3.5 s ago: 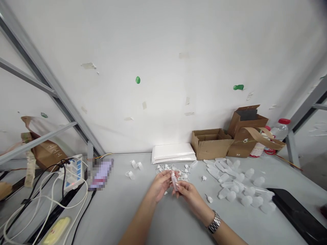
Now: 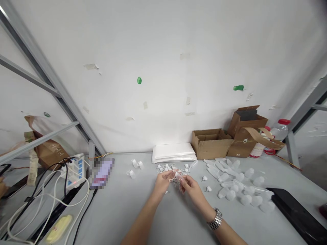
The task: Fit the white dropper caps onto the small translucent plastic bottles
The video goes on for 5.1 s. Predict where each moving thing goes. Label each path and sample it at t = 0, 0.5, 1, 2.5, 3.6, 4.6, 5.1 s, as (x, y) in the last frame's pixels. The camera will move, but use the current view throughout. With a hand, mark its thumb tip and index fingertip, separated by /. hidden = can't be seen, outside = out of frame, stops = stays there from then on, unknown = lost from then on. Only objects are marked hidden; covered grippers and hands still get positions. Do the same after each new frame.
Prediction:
small translucent plastic bottle: (180, 178) (185, 175) (178, 180) (179, 180) (180, 180) (121, 191) (123, 182)
white dropper cap: (176, 174) (179, 170) (172, 175) (174, 175) (174, 177) (124, 186) (124, 178)
left hand: (176, 171)/(180, 172) (176, 174)/(176, 171) (165, 168)/(164, 162) (170, 169)/(173, 170) (173, 172)/(175, 173) (128, 187)/(126, 185) (127, 179)/(126, 176)
right hand: (180, 178)/(179, 184) (184, 176)/(183, 174) (180, 182)/(178, 181) (179, 181)/(178, 181) (181, 182)/(179, 183) (175, 189)/(171, 182) (173, 191)/(169, 184)

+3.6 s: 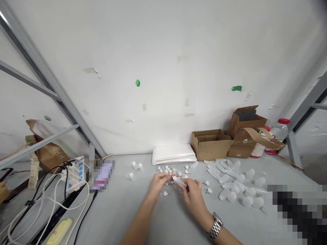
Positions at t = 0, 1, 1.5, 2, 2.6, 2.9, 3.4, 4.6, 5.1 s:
small translucent plastic bottle: (180, 182) (121, 194) (123, 185) stops
white dropper cap: (174, 178) (124, 189) (124, 180) stops
small translucent plastic bottle: (194, 165) (194, 165) (194, 165) (192, 169) (202, 177) (211, 207) (200, 201) (186, 205) (184, 205)
left hand: (173, 174)/(175, 175) (128, 190)/(126, 188) (127, 181)/(126, 178) (134, 189)/(128, 182) (177, 188)/(175, 186) (173, 184)/(173, 185) (167, 183)/(165, 178) (178, 191)/(177, 187) (177, 192)/(174, 188)
right hand: (181, 184)/(179, 184) (175, 191)/(171, 183) (173, 193)/(169, 186) (196, 169)/(191, 169) (200, 179)/(197, 174) (213, 207)/(211, 200) (206, 208)/(203, 201) (187, 211)/(186, 204) (184, 210)/(182, 203)

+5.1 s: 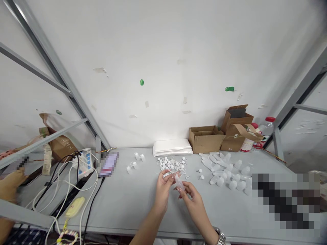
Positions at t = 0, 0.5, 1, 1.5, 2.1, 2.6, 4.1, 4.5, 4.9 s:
small translucent plastic bottle: (179, 183) (179, 185) (180, 187) (181, 189) (179, 186) (175, 186) (170, 174) (174, 182) (172, 181)
left hand: (174, 174)/(172, 172) (176, 176)/(180, 177) (177, 178)/(182, 179) (178, 180)/(182, 180) (177, 178)/(183, 180) (174, 178)/(177, 178) (160, 167)/(170, 165) (170, 171)/(178, 171) (172, 178)/(176, 172)
right hand: (179, 187)/(178, 184) (179, 188)/(176, 188) (180, 188)/(177, 191) (182, 189)/(178, 194) (182, 187)/(179, 197) (176, 187)/(171, 190) (170, 177)/(168, 177) (172, 182)/(169, 183) (172, 184)/(169, 185)

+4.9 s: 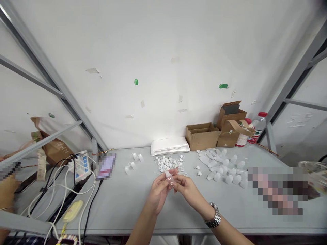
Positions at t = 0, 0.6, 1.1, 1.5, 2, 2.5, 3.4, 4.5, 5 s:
small translucent plastic bottle: (170, 179) (171, 178) (180, 176) (178, 183) (175, 184) (179, 180) stops
white dropper cap: hidden hidden hidden hidden (165, 171) (163, 166) (159, 164) (173, 175) (172, 175)
left hand: (170, 176)/(174, 170) (167, 175)/(172, 170) (164, 175)/(160, 173) (161, 173)/(163, 172) (164, 169)/(165, 167) (166, 166)/(165, 165) (160, 163)/(160, 162) (173, 172)/(174, 172) (172, 172)/(174, 172)
right hand: (170, 181)/(167, 183) (172, 180)/(170, 181) (178, 177)/(178, 179) (178, 188)/(176, 188) (174, 189)/(173, 190) (177, 183)/(178, 185) (178, 183)/(181, 184) (176, 184)/(177, 186) (179, 177)/(175, 185)

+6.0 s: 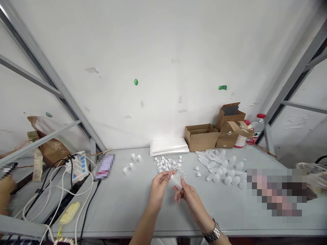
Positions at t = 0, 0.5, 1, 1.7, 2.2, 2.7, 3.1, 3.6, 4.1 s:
small translucent plastic bottle: (177, 183) (176, 185) (178, 180) (184, 182) (180, 187) (180, 187) (175, 186) (135, 187) (123, 177)
white dropper cap: (172, 176) (173, 178) (175, 177) (177, 178) (172, 183) (172, 183) (169, 182) (138, 182) (123, 174)
left hand: (171, 174)/(173, 174) (172, 176)/(176, 176) (174, 183)/(178, 185) (165, 174)/(166, 171) (165, 173)/(167, 172) (168, 175)/(170, 175) (167, 176)/(170, 173) (141, 183)/(141, 181) (125, 175)/(125, 173)
right hand: (179, 179)/(175, 190) (180, 181)/(177, 195) (181, 180)/(180, 189) (183, 183)/(184, 189) (179, 189)/(180, 193) (179, 190)/(180, 189) (177, 186)/(177, 193) (163, 193)/(158, 196) (165, 195)/(162, 194)

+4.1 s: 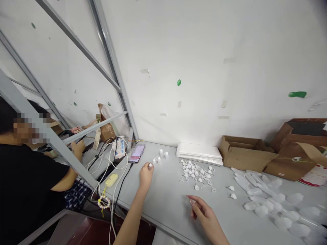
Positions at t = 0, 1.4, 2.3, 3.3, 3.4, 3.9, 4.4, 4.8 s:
small translucent plastic bottle: hidden hidden (247, 179) (197, 174) (198, 173) (199, 173) (199, 173) (201, 175)
left hand: (153, 166)/(153, 165) (187, 184)/(186, 183) (182, 180)/(180, 175) (194, 167)/(195, 166) (195, 165)/(196, 165) (196, 165)/(198, 166) (194, 166)/(197, 165) (196, 168)/(199, 168)
right hand: (191, 201)/(186, 198) (246, 192)/(238, 186) (255, 184)/(249, 185) (196, 176)/(195, 175) (196, 175)/(196, 175) (198, 176)/(200, 176) (199, 174)/(199, 177) (202, 178)/(201, 177)

